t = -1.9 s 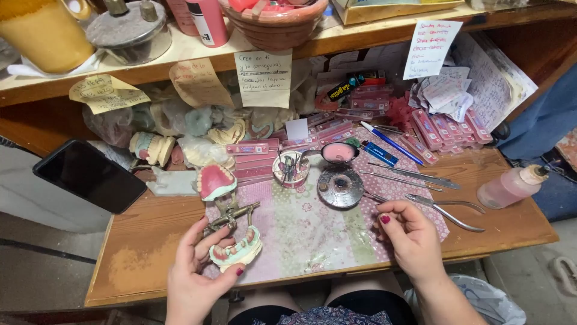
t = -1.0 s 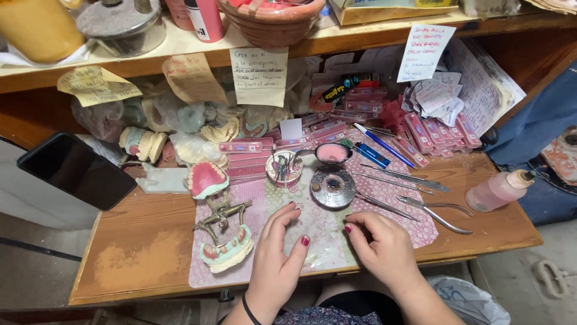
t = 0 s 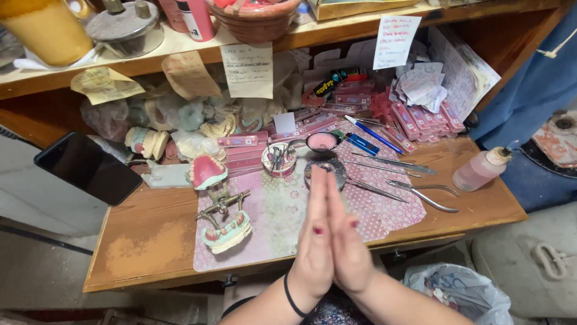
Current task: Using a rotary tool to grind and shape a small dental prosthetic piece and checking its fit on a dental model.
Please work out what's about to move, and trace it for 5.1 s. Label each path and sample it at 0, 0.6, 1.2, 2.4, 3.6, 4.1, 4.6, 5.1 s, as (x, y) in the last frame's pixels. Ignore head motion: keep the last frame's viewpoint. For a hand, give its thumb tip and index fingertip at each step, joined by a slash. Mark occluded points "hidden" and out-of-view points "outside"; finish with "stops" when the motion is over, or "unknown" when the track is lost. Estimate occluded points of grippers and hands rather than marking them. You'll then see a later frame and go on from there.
dental model on a metal articulator: (221, 207) (221, 207) (221, 204) (212, 204) (206, 205) (179, 237) stops
small artificial tooth: hidden hidden hidden hidden (246, 230) outside outside hidden
left hand: (318, 226)/(316, 174) (180, 183)/(147, 158) (217, 183)/(193, 161) (246, 248)/(223, 216) (231, 253)/(210, 232) outside outside outside
right hand: (388, 219)/(348, 171) (382, 199)/(383, 189) (244, 257)/(249, 207) (233, 223)/(228, 221) (245, 231)/(246, 229) outside outside outside

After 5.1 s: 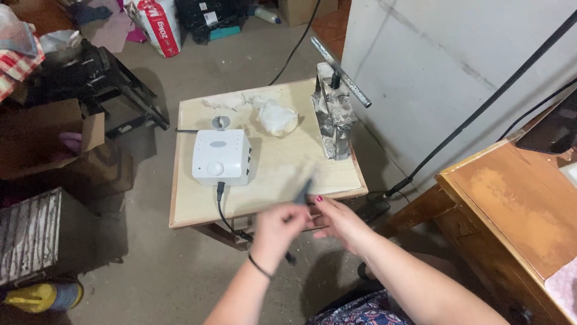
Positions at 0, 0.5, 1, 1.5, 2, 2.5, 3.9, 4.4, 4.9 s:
small artificial tooth: hidden hidden hidden hidden (375, 243) (387, 243) (408, 263) stops
dark rotary handpiece with pink bit: (304, 192) (368, 212) (380, 224) (390, 244) (415, 248) (427, 249) (426, 261) stops
left hand: (305, 214)/(309, 212) (249, 188)/(253, 188) (248, 183)/(252, 182) (289, 191)/(294, 194) (374, 242)/(378, 239) (389, 244)/(387, 235) (407, 266)/(409, 259) stops
right hand: (313, 195)/(306, 198) (353, 191)/(346, 194) (361, 204)/(353, 212) (363, 226)/(361, 236) (372, 240)/(372, 250) (385, 240)/(387, 255) (404, 279)/(394, 266) (404, 278)/(405, 265) (405, 275)/(402, 262)

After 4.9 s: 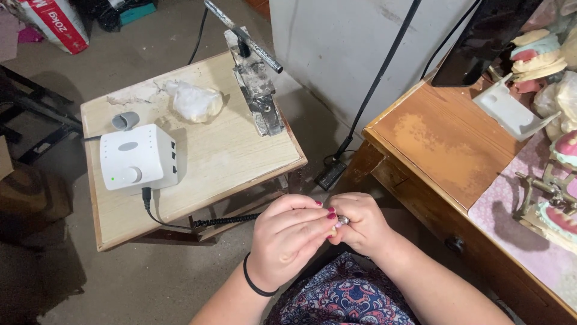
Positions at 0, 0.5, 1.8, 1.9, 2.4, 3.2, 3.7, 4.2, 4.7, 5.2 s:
small artificial tooth: (334, 229) (336, 230) (332, 217) (331, 217) (331, 219) (338, 227) (337, 228) (337, 226) (338, 213) (337, 215)
dark rotary handpiece with pink bit: (343, 220) (345, 222) (358, 212) (357, 211) (356, 212) (347, 221) (347, 223) (347, 221) (362, 208) (363, 208)
left hand: (335, 229)/(336, 222) (336, 230)/(335, 222) (333, 220)/(330, 213) (330, 222)/(328, 215) (333, 219)/(329, 211) (338, 227)/(336, 221) (340, 227)/(335, 221) (336, 225)/(334, 221) (337, 215)/(337, 210) (337, 214)/(334, 214)
right hand: (335, 241)/(338, 225) (335, 241)/(344, 225) (333, 210)/(331, 219) (332, 212)/(334, 220) (331, 210)/(334, 221) (342, 240)/(344, 226) (340, 239)/(344, 228) (336, 237)/(343, 224) (339, 211)/(333, 212) (336, 212)/(338, 216)

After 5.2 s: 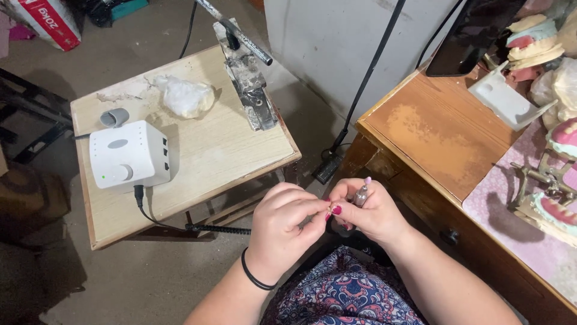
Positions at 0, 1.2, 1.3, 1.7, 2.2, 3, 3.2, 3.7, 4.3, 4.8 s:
dark rotary handpiece with pink bit: (357, 200) (343, 211) (343, 211) (343, 209) (342, 208) (341, 207) stops
right hand: (330, 205)/(332, 209) (317, 219)/(341, 219) (317, 218)/(341, 219) (319, 216)/(341, 218) (320, 216)/(343, 214) (327, 214)/(333, 217) (326, 213)/(334, 216) (321, 207)/(336, 211) (322, 209)/(338, 210) (324, 209)/(340, 209)

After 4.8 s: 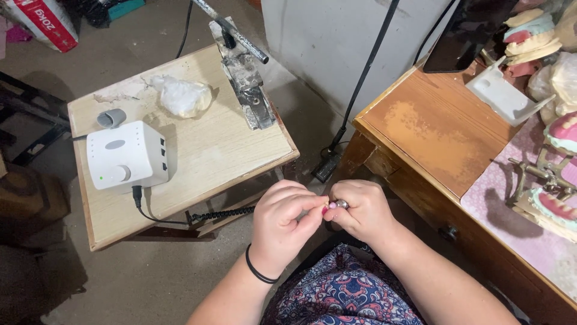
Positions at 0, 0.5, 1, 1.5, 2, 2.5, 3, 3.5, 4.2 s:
small artificial tooth: (327, 206) (330, 205) (324, 197) (319, 203) (311, 207) hidden hidden hidden hidden
dark rotary handpiece with pink bit: (342, 204) (343, 203) (357, 195) (346, 203) (334, 199) (322, 191) (320, 184) (263, 171) (206, 152)
left hand: (320, 201)/(325, 199) (325, 201)/(331, 199) (318, 194)/(323, 193) (317, 202)/(320, 196) (308, 209)/(306, 209) (180, 174)/(182, 173) (175, 181)/(179, 180) (273, 197)/(276, 197) (277, 171)/(284, 167)
right hand: (321, 209)/(337, 209) (323, 214)/(336, 211) (330, 191)/(331, 203) (323, 203)/(325, 207) (317, 206)/(313, 207) (310, 205)/(320, 186) (295, 190)/(306, 179) (280, 162)/(284, 135) (401, 230)/(392, 221)

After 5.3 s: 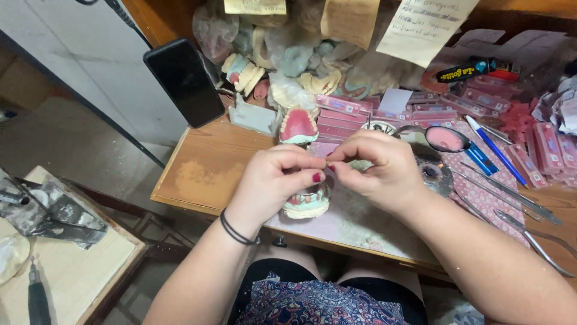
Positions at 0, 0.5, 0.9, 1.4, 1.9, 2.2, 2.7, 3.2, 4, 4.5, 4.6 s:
small artificial tooth: (326, 163) (315, 196) (315, 197) (314, 197) (313, 199) (316, 196) stops
left hand: (326, 177)/(325, 167) (318, 235)/(302, 188) (318, 235)/(302, 189) (316, 235)/(300, 189) (319, 234)/(304, 191) (317, 235)/(301, 190) (320, 231)/(304, 190) (320, 232)/(303, 191) (319, 230)/(300, 192) stops
right hand: (332, 162)/(336, 162) (319, 190)/(324, 194) (321, 193)/(323, 194) (319, 195)/(319, 193) (321, 194)/(322, 194) (319, 192)/(319, 189) (318, 199)/(322, 195) (320, 198)/(324, 197) (322, 196)/(323, 194) stops

